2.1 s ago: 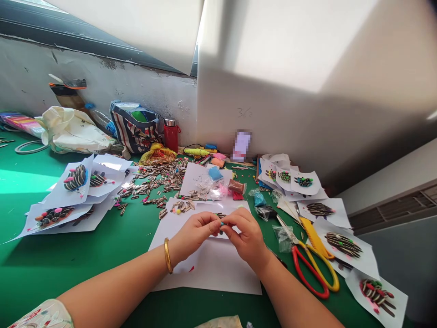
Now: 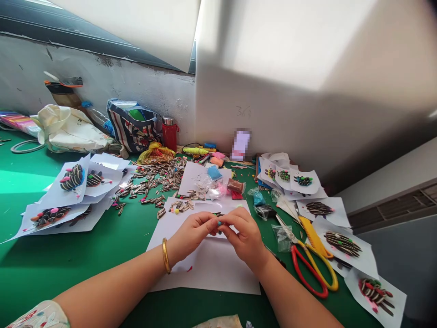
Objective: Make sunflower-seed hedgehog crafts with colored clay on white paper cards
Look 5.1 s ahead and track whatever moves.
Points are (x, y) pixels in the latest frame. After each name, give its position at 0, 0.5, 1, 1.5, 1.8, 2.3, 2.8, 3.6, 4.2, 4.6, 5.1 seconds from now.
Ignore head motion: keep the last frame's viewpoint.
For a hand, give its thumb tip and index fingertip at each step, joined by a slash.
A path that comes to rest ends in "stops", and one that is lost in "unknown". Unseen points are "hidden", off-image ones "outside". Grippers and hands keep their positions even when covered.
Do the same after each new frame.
white card with sunflower-seed hedgehog: (218, 219) (218, 219) (218, 219) (218, 219) (218, 219) (218, 219) (218, 219) (218, 219) (215, 222) (215, 221) (263, 175)
small bit of green clay: (220, 223) (230, 214) (231, 214) (226, 218) (226, 218) (227, 218) (225, 218) hidden hidden hidden hidden
left hand: (221, 221)/(221, 230) (216, 211)/(219, 221) (209, 204)/(209, 212) (205, 207)/(207, 208) (204, 210)/(207, 209) (202, 209)/(206, 209) (202, 210)/(205, 210) (197, 207)/(199, 205) (197, 202)/(198, 208) (197, 198)/(200, 198) (194, 193)/(197, 190)
right hand: (222, 226)/(217, 221) (232, 216)/(230, 214) (233, 214)/(230, 212) (229, 218)/(225, 216) (228, 218)/(224, 216) (229, 217)/(226, 217) (228, 217)/(224, 217) (235, 212)/(233, 211) (235, 213)/(234, 214) (235, 209)/(230, 209) (272, 186)/(276, 191)

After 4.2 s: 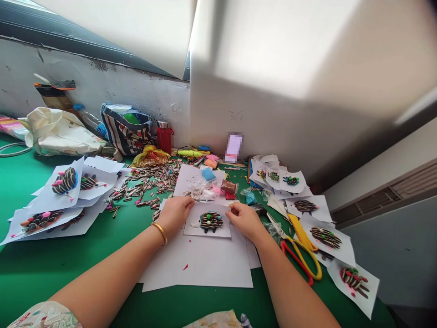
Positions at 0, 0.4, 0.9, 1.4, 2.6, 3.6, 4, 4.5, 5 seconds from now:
white card with sunflower-seed hedgehog: (210, 220) (210, 219) (253, 175) (262, 176) (277, 177) stops
brown clay in a clear packet: (229, 187) (229, 187) (229, 187) (229, 187) (211, 201) (208, 212) (211, 210) (217, 206) (235, 201)
left hand: (192, 203)/(193, 208) (192, 199)/(194, 199) (189, 194)/(192, 192) (192, 197)/(196, 197) (206, 212)/(205, 200) (204, 207)/(202, 197) (211, 218)/(204, 224) (210, 226)/(211, 221) (209, 232)/(215, 222)
right hand: (228, 212)/(227, 214) (228, 208)/(224, 209) (262, 186)/(266, 190) (282, 181)/(286, 179) (219, 212)/(217, 187) (213, 220)/(216, 227) (209, 222)/(210, 228) (229, 208)/(228, 212) (238, 204)/(236, 200)

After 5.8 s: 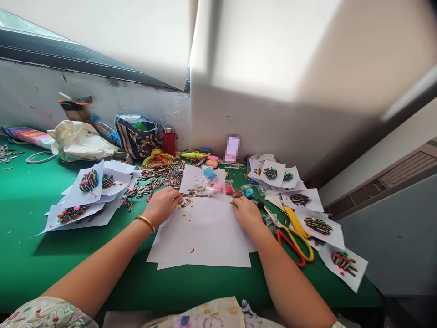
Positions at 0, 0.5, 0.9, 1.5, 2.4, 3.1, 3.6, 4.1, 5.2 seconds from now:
large blank white paper sheet: (201, 231) (201, 231) (200, 231) (202, 212) (208, 194) (232, 177) (226, 183) (181, 238) (197, 241)
left hand: (183, 197)/(183, 202) (187, 200)/(187, 202) (188, 200)/(190, 202) (170, 186)/(175, 185) (177, 220)/(171, 232) (201, 250)/(211, 241) (191, 208)/(190, 203) (185, 193)/(191, 197) (197, 208)/(201, 204)
right hand: (234, 206)/(232, 205) (210, 275)/(208, 254) (214, 260)/(211, 260) (220, 223)/(216, 225) (241, 194)/(233, 197) (256, 184)/(248, 183) (243, 200)/(233, 196) (224, 226)/(213, 228) (221, 171)/(223, 168)

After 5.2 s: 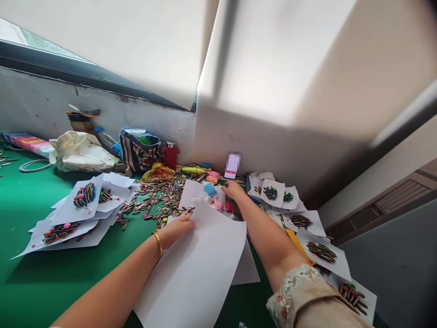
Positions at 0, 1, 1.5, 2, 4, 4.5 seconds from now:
large blank white paper sheet: (198, 269) (200, 260) (201, 256) (200, 240) (201, 225) (205, 226)
small white paper with pencil sketch: (197, 194) (264, 167) (389, 282) (389, 282) hidden hidden
left hand: (198, 228)/(202, 224) (197, 228)/(201, 222) (198, 223)/(199, 217) (183, 210)/(188, 208) unknown
right hand: (223, 188)/(224, 185) (261, 192)/(264, 194) (278, 205)/(275, 201) (224, 246)/(217, 238) (225, 227)/(219, 218) (233, 237)/(228, 232)

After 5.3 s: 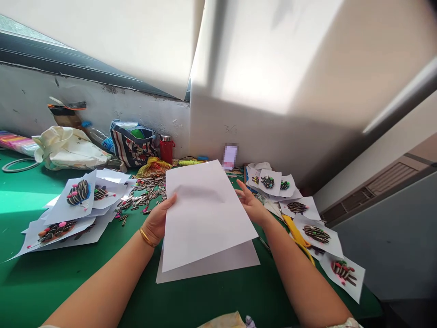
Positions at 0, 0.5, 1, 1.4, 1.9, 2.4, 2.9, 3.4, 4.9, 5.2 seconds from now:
large blank white paper sheet: (203, 211) (204, 200) (208, 190) (207, 200) (214, 210) (212, 216) (218, 235) stops
left hand: (179, 196)/(191, 195) (183, 200)/(191, 195) (173, 194)/(188, 184) (192, 202)/(189, 196) (196, 203)/(197, 203) (197, 205)/(194, 209) (202, 214)/(197, 221) (202, 215)/(195, 223) stops
right hand: (237, 202)/(240, 179) (228, 206)/(226, 208) (232, 202)/(236, 210) (240, 201)/(231, 193) (235, 201)/(235, 193) (234, 210)/(232, 202) (231, 217)/(229, 220) (230, 219)/(230, 222) stops

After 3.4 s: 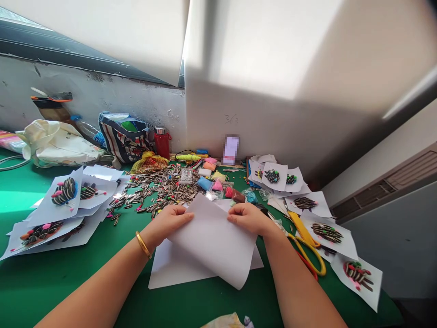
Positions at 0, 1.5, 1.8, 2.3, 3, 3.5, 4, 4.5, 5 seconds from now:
large blank white paper sheet: (215, 238) (215, 238) (215, 239) (215, 241) (206, 216) (210, 211) (209, 214) (206, 220) (205, 222)
left hand: (196, 215)/(190, 224) (195, 214)/(187, 223) (196, 215)/(187, 223) (197, 215)/(189, 224) (199, 214)/(199, 205) (192, 206)/(189, 207) (189, 202)/(192, 202) (183, 197)/(183, 197) (178, 194)/(172, 199)
right hand: (229, 218)/(229, 221) (228, 217)/(228, 222) (226, 219)/(227, 222) (225, 221)/(228, 225) (222, 205)/(222, 209) (225, 202)/(225, 206) (223, 204)/(224, 207) (219, 208)/(221, 212) (219, 211)/(221, 214)

